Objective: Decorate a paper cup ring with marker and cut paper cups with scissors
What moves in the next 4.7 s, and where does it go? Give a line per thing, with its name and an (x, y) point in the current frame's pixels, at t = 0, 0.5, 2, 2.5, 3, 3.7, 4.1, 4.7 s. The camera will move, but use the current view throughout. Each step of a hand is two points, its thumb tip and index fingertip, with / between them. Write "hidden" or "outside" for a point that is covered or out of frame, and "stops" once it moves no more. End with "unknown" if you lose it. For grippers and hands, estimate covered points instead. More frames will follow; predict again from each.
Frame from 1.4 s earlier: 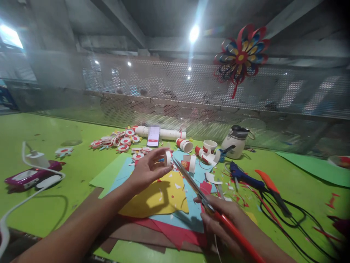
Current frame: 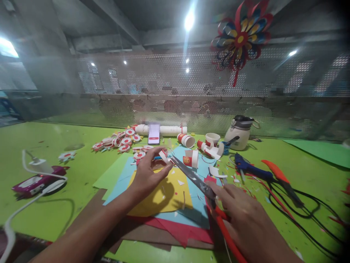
white paper cup base ring with red center: (164, 156) (164, 159) (167, 163) stops
left hand: (171, 165)/(166, 151) (170, 169)/(166, 153) (174, 174)/(171, 157) (173, 173)/(171, 157) (174, 172)/(171, 156) (172, 171)/(170, 155) stops

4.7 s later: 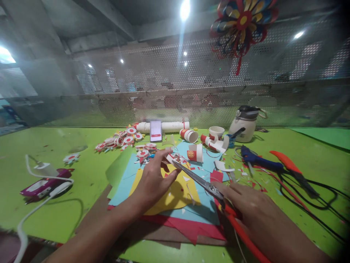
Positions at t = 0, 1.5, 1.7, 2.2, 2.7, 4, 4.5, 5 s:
large scissors with red and yellow handles: (218, 195) (236, 202) (237, 203) (237, 204) (238, 206) (232, 208) (227, 206) (229, 202)
left hand: (175, 168)/(174, 152) (173, 175)/(176, 151) (172, 173)/(177, 155) (172, 172)/(178, 154) (172, 173)/(178, 154) (160, 156)/(177, 157) (160, 154)/(177, 162) (156, 148)/(171, 158)
right hand: (226, 202)/(214, 194) (232, 217)/(226, 216) (234, 223)/(224, 217) (231, 220)/(230, 229) (233, 219)/(232, 229) (228, 223)/(223, 219) (231, 222)/(217, 203) (237, 216)/(225, 197)

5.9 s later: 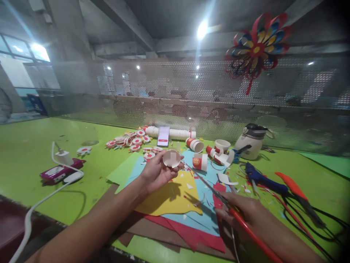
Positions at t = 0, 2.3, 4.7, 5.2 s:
large scissors with red and yellow handles: (225, 202) (228, 219) hidden (233, 224)
white paper cup base ring with red center: (172, 159) (172, 176) (174, 183) (174, 184)
left hand: (166, 150)/(181, 157) (174, 164)/(180, 177) (173, 169)/(182, 188) (173, 170)/(182, 188)
right hand: (219, 209)/(223, 217) (240, 226)/(221, 225) unknown

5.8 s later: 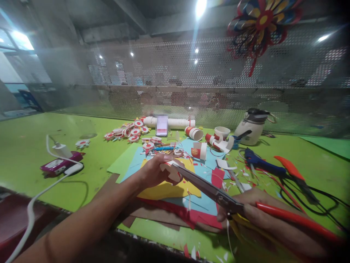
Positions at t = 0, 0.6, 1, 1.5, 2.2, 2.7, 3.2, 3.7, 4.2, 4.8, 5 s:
large scissors with red and yellow handles: (231, 205) (226, 198) (224, 198) (224, 197) (225, 199) (234, 182) (227, 176) (213, 180) (221, 188) stops
white paper cup base ring with red center: (172, 171) (172, 157) (176, 153) (177, 151) (177, 152) (173, 150) (178, 150) (184, 163) (189, 174) (189, 169) (188, 168)
left hand: (171, 158)/(182, 173) (171, 149)/(184, 159) (173, 152)/(182, 149) (174, 153)/(183, 147) (176, 153)/(180, 150) (172, 149)/(179, 149) (179, 157)/(182, 145) (186, 172)/(189, 157) (195, 189)/(195, 164) (193, 181)/(193, 160) (192, 179)/(193, 160)
right hand: (242, 207)/(232, 231) (234, 210)/(222, 220) (229, 214)/(215, 197) (224, 208)/(211, 202) (214, 205)/(220, 215) (223, 190)/(221, 191) (224, 185)/(216, 180) (221, 190)/(216, 184) (193, 173)/(197, 182) (199, 171)/(202, 178) (209, 162)/(213, 172)

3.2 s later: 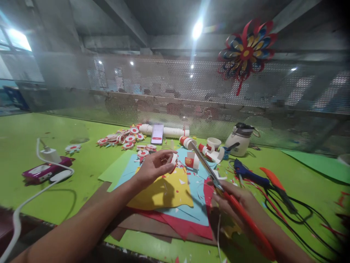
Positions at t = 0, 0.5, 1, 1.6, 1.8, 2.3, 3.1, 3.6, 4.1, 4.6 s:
large scissors with red and yellow handles: (218, 186) (205, 190) (212, 201) stops
white paper cup base ring with red center: (173, 159) (179, 172) (183, 183) (183, 178) (183, 177) (182, 176) (185, 179) (180, 171) (181, 180) (182, 178)
left hand: (175, 166)/(177, 154) (181, 181)/(183, 166) (188, 198)/(189, 173) (187, 190)/(187, 170) (186, 188)/(187, 169) (185, 187)/(190, 169) (186, 190)/(190, 170) (175, 164)/(183, 164) (177, 170)/(184, 170) (178, 167)/(185, 172)
right hand: (215, 194)/(208, 189) (212, 200)/(208, 194) (187, 182)/(190, 190) (192, 180)/(195, 187) (201, 171)/(205, 182) (199, 173)/(198, 177) (192, 186)/(189, 171) (197, 182)/(194, 177) (185, 196)/(186, 170) (185, 193)/(186, 171)

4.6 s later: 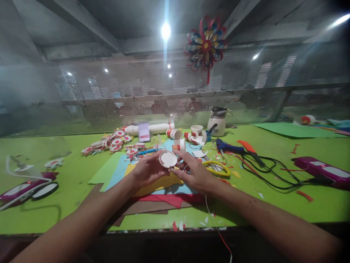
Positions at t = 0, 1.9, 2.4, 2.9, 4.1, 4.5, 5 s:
white paper cup base ring with red center: (168, 159) hidden hidden hidden (98, 158) stops
red and white paper cup: (176, 134) (176, 134) (176, 134) (176, 134) hidden (179, 129) (189, 118)
left hand: (163, 151)/(170, 154) (99, 150)/(96, 149) (107, 155)/(104, 152) (127, 136)/(125, 133) (175, 169)/(174, 173) (174, 168)/(176, 171) (173, 167)/(176, 171)
right hand: (173, 171)/(171, 152) (189, 154)/(188, 155) (188, 152)/(189, 151) (191, 150)/(191, 148) unknown

